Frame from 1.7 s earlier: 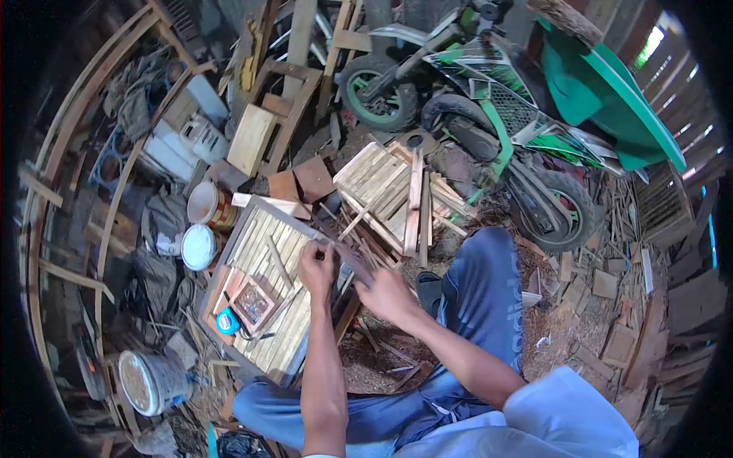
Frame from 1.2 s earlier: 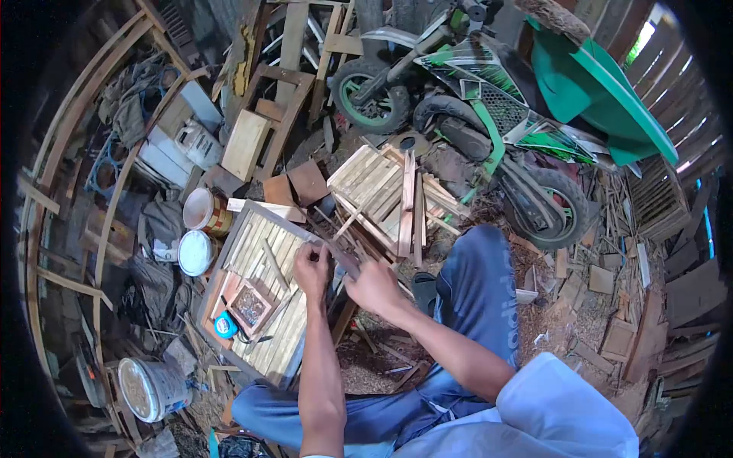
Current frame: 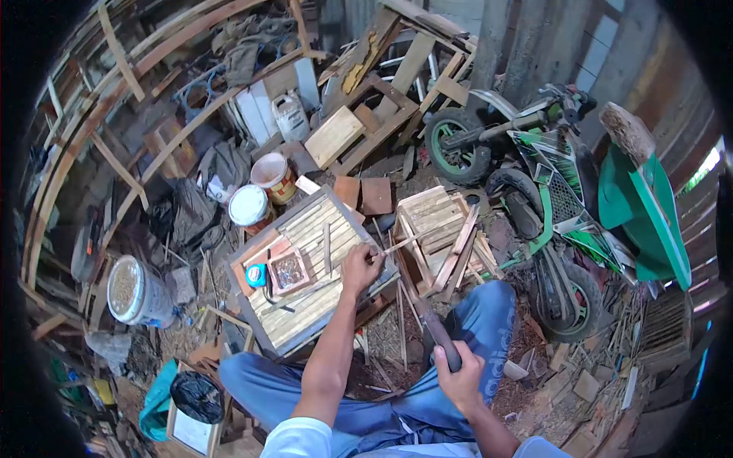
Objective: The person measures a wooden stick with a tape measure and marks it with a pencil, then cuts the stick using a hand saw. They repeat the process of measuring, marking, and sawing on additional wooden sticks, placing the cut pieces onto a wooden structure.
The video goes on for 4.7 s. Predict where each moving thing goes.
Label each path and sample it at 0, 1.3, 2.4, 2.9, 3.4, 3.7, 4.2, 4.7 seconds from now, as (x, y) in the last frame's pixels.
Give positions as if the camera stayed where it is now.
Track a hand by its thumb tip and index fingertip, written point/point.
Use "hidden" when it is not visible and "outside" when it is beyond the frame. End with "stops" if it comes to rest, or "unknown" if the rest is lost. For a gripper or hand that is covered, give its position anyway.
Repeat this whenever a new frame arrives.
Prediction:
hand saw: (415, 300) (405, 294) (391, 270) (386, 259) (389, 282) (408, 290) (395, 280) (395, 268)
right hand: (438, 349)/(445, 349) (424, 338)/(427, 341) (402, 306)/(406, 312) (397, 292)/(405, 306) (395, 329)/(403, 335) (425, 333)/(429, 343) (410, 325)/(416, 335) (400, 296)/(410, 312)

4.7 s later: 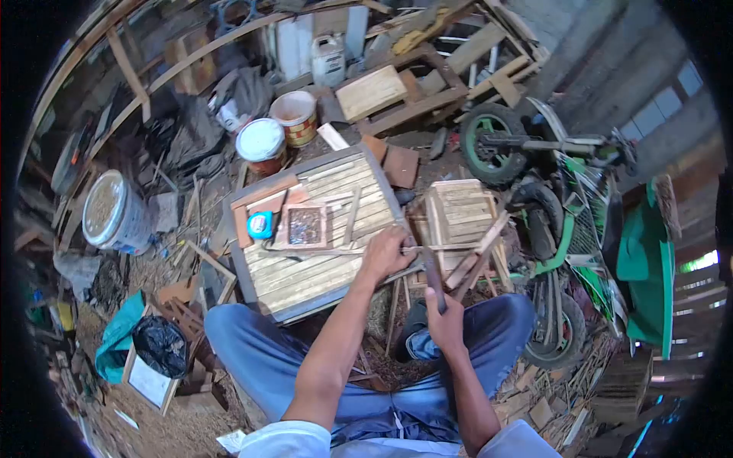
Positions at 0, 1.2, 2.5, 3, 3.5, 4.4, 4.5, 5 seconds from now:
hand saw: (428, 258) (423, 249) (427, 269) (435, 296) (431, 279) (423, 241) (422, 234) (430, 264)
left hand: (416, 252)/(404, 246) (395, 204)/(381, 191) stops
right hand: (428, 291)/(430, 309) (430, 284)/(431, 302) (432, 313)/(430, 328) (442, 345)/(440, 355) (440, 337)/(436, 351) (428, 276)/(426, 291) (424, 265)/(425, 286) (433, 303)/(433, 319)

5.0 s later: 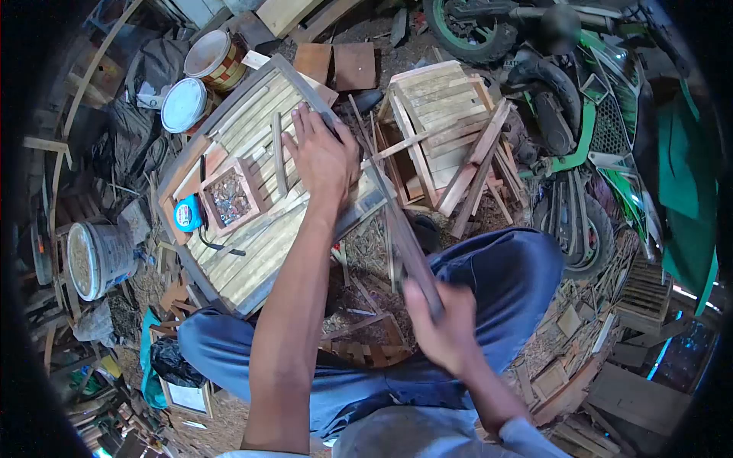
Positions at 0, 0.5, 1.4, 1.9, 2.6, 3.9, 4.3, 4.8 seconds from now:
hand saw: (395, 218) (409, 240) (410, 230) (381, 182) (392, 214) (387, 195) (383, 188) (371, 172)
long thin wooden stick: (304, 199) (303, 200) (305, 200) (303, 200) (300, 200) (288, 212) (304, 200) (305, 197)
left hand: (336, 122)/(313, 113) (336, 122)/(307, 107) (336, 126)/(304, 111) (336, 127)/(314, 116) (329, 123)/(313, 110) (351, 174)/(346, 167) (336, 125)/(313, 106) (334, 123)/(309, 101)
right hand: (408, 286)/(414, 302) (427, 317)/(425, 323) (427, 322)/(427, 319) (398, 244)/(402, 254) (410, 291)/(416, 304) (393, 249)/(403, 247) (390, 243)/(397, 239) (386, 219)/(396, 242)

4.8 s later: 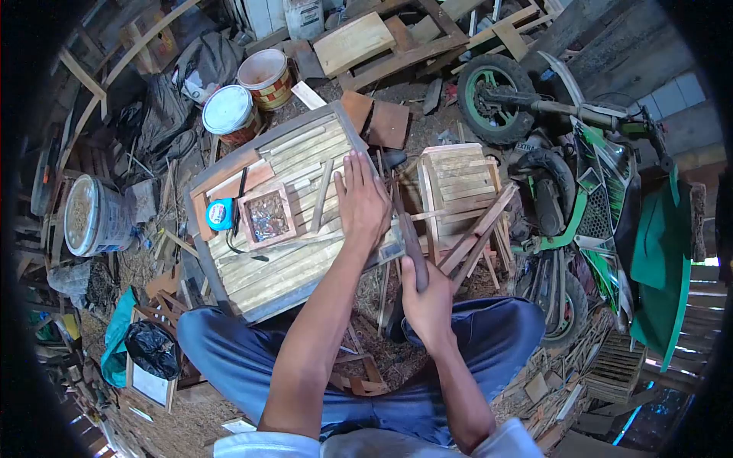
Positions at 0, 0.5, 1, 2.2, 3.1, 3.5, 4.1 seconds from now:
hand saw: (405, 227) (418, 270) (424, 279) (406, 237) (417, 249) (419, 227) (427, 273)
right hand: (411, 265)/(412, 284) (427, 340)/(427, 342) (432, 351)/(435, 343) (407, 293)/(406, 306) (413, 295)/(413, 302) (408, 256)/(409, 276) (419, 320)/(420, 335)

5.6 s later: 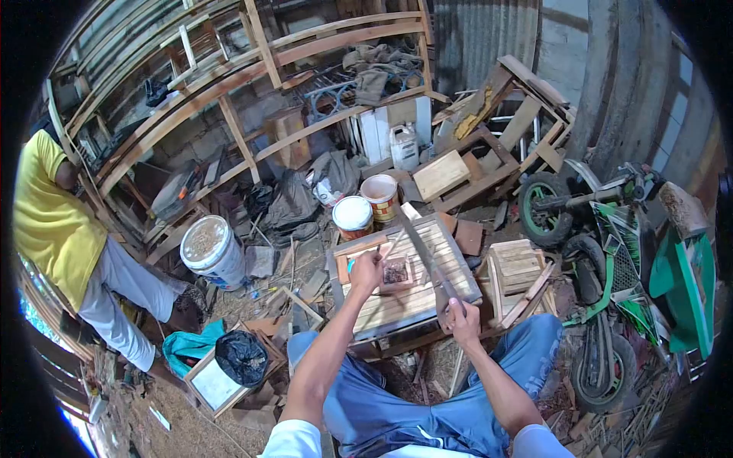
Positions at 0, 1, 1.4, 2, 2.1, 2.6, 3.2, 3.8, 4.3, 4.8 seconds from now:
hand saw: (426, 261) (442, 269) stops
long thin wooden stick: (380, 253) (418, 245) (452, 251) (465, 251) (465, 248) (473, 269) (504, 269) (514, 301) (513, 308) (499, 305)
short wooden stick piece: hidden hidden hidden hidden hidden (539, 277) (540, 274) (552, 316) (546, 315) hidden
left hand: (383, 263)/(380, 261) (474, 263)/(466, 258) (506, 275)/(496, 270) (517, 276)/(504, 270) (520, 276)/(506, 269) (520, 262)/(508, 259) (540, 257)/(534, 256) (546, 293)/(546, 290) (543, 300)/(543, 295) (555, 280)/(555, 271)
right hand: (449, 299)/(447, 318) (501, 277)/(506, 263) (521, 287)/(524, 285) (531, 289)/(530, 289) (535, 288)/(532, 288) (542, 279)/(540, 284) (541, 283)/(538, 278) (554, 326)/(558, 328) (555, 314)/(558, 313) (573, 264)/(573, 261)

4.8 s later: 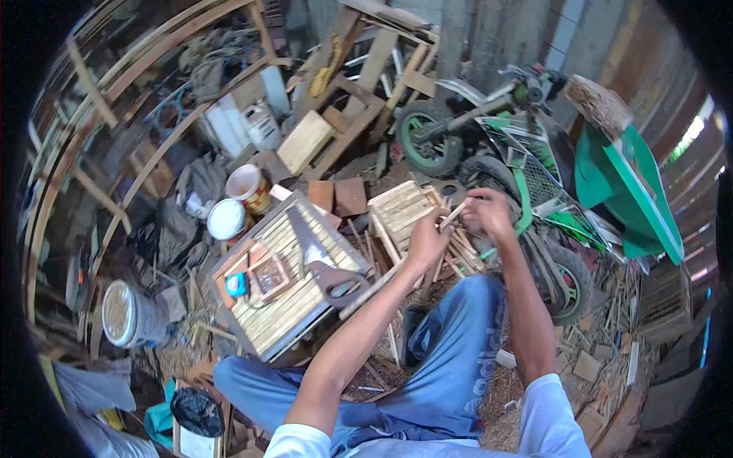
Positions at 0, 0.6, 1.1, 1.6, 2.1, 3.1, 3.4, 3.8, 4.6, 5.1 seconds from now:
hand saw: (316, 256) (316, 256) (312, 250) (351, 242) (413, 222) (408, 218) stops
long thin wooden stick: (395, 270) (284, 288) (279, 308) (287, 307) (306, 288) (315, 291) stops
blue tape measure: (236, 285) (236, 285) (236, 285) (236, 285) (236, 285) (236, 285) (236, 285) (236, 285) (238, 286) (293, 292)
black pencil: hidden (248, 261) (248, 261) (248, 261) (248, 261) (248, 261) (247, 257) (238, 241) (295, 259) (313, 265)
left hand: (449, 228)/(447, 215) (295, 285)/(297, 276) (287, 289)/(287, 281) (305, 280)/(304, 272) (329, 278)/(328, 271) (238, 281)/(236, 278) (250, 259)/(246, 263) (237, 243)/(236, 242) (244, 291)/(225, 280) (297, 302)/(290, 281)
right hand: (468, 200)/(467, 196) (352, 270)/(352, 262) (331, 300)/(338, 290) (371, 258)/(374, 251) (420, 249)/(423, 243) (320, 273)/(312, 264) (302, 278)/(290, 271) (300, 268)/(296, 260) (304, 276)/(302, 271) (304, 279)/(306, 274)

